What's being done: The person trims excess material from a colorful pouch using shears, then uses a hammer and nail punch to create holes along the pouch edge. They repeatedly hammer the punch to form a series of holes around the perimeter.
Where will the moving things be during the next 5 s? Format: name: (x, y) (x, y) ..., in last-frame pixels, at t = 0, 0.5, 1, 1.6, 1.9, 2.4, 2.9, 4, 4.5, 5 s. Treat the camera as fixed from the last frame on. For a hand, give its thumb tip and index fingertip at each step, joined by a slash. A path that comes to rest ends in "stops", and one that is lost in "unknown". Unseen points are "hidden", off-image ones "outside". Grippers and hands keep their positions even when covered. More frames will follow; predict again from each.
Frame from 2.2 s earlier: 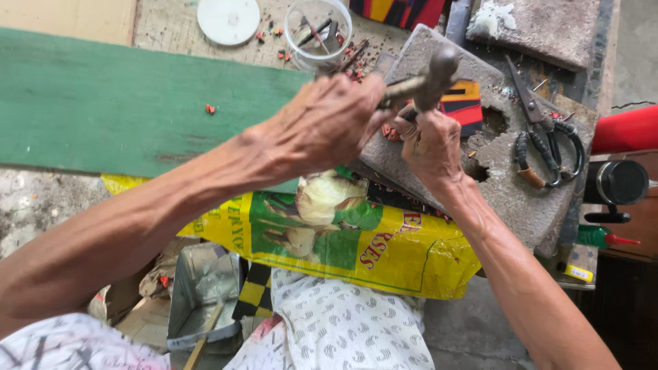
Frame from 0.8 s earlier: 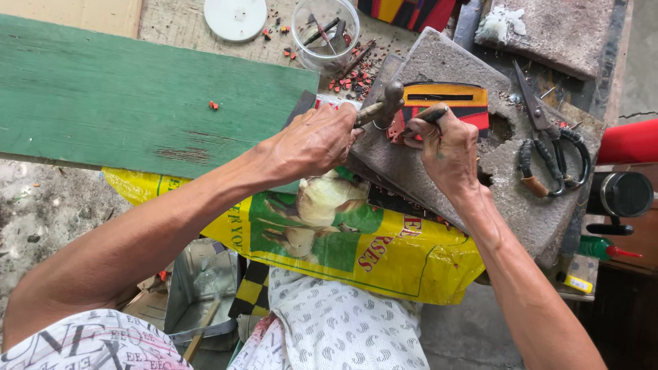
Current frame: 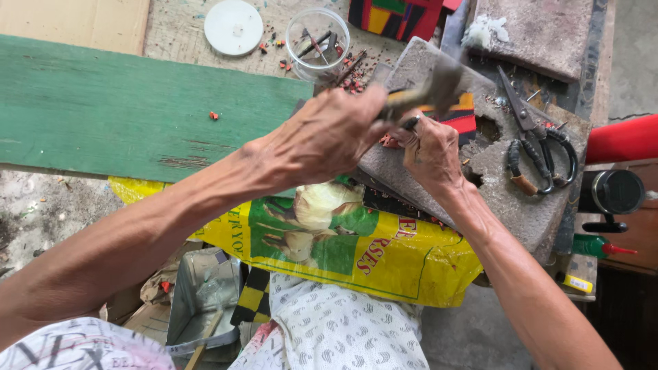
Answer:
ball-peen hammer with wooden handle: (389, 106) (378, 131) (226, 157) (231, 150) (231, 150) (231, 150) (231, 150) (231, 150) (232, 152) (249, 133)
dark metal nail punch: (409, 123) (413, 123) (416, 122) (496, 141) (462, 176) (470, 155) (422, 126) (401, 126) (396, 129) (390, 129)
colorful patchwork pouch with orange top: (444, 120) (444, 120) (444, 120) (419, 127) (403, 148) (402, 151) (403, 141) stops
left hand: (387, 125)/(369, 117) (383, 138)/(371, 130) (280, 149)/(263, 120) (373, 112)/(382, 86) (375, 127)/(395, 123) (364, 144)/(390, 129) (368, 126)/(385, 119) (371, 108)/(378, 95) (268, 154)/(248, 125) (281, 132)/(267, 133)
right hand: (393, 127)/(395, 128) (395, 128)/(399, 125) (396, 118)/(411, 127) (491, 125)/(485, 139) (463, 162)/(455, 178) (461, 146)/(456, 155) (423, 122)/(420, 131) (391, 124)/(389, 128) (387, 126)/(388, 131) (373, 128)/(382, 133)

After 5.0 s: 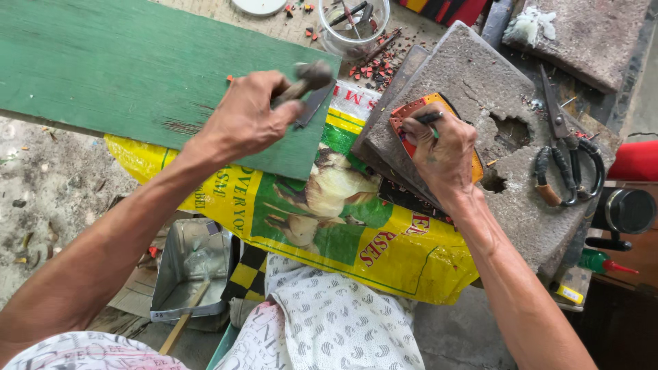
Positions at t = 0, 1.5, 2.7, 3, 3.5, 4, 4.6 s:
ball-peen hammer with wooden handle: (272, 103) (387, 109) (364, 97) (367, 82) (337, 83) (363, 78) (383, 87)
dark metal nail punch: (424, 119) (421, 117) (444, 121) (438, 121) (437, 120) (429, 115) (430, 118)
left hand: (305, 106)/(289, 105) (401, 126)/(380, 105) (382, 111)/(362, 99) (383, 95)/(363, 87) (351, 98)/(329, 89) (381, 94)/(360, 80) (393, 106)/(378, 84)
right hand: (405, 115)/(413, 122) (410, 123)/(412, 113) (432, 118)/(429, 119) (429, 119)/(428, 122) (423, 118)/(426, 121) (414, 118)/(423, 121) (416, 118)/(422, 117)

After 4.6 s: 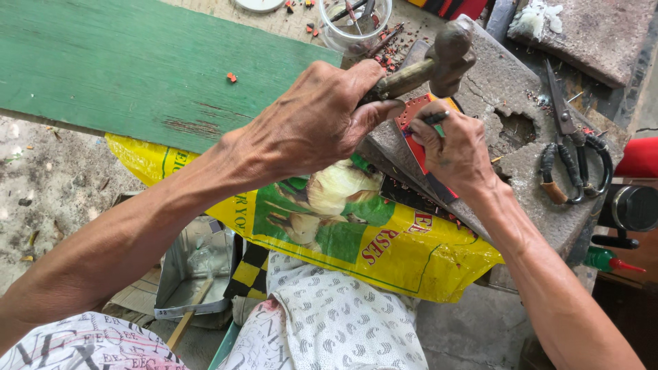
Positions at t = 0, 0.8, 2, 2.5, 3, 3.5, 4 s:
ball-peen hammer with wooden handle: (378, 91) (401, 91) (354, 123) (368, 112) (288, 112) (394, 77) (386, 70)
dark metal nail punch: (430, 119) (424, 115) (456, 104) (491, 131) (458, 125) (453, 106) (454, 103)
colorful patchwork pouch with orange top: (425, 140) (425, 140) (425, 140) (425, 140) (425, 140) (431, 121) (427, 117)
left hand: (390, 110)/(375, 88) (413, 111)/(382, 97) (372, 138)/(350, 126) (397, 123)/(380, 111) (308, 119)/(302, 100) (403, 89)/(394, 77) (403, 94)/(390, 75)
right hand: (416, 120)/(422, 118) (411, 123)/(404, 113) (454, 101)/(450, 112) (482, 118)/(473, 124) (462, 118)/(457, 125) (456, 95)/(449, 105) (457, 93)/(450, 104)

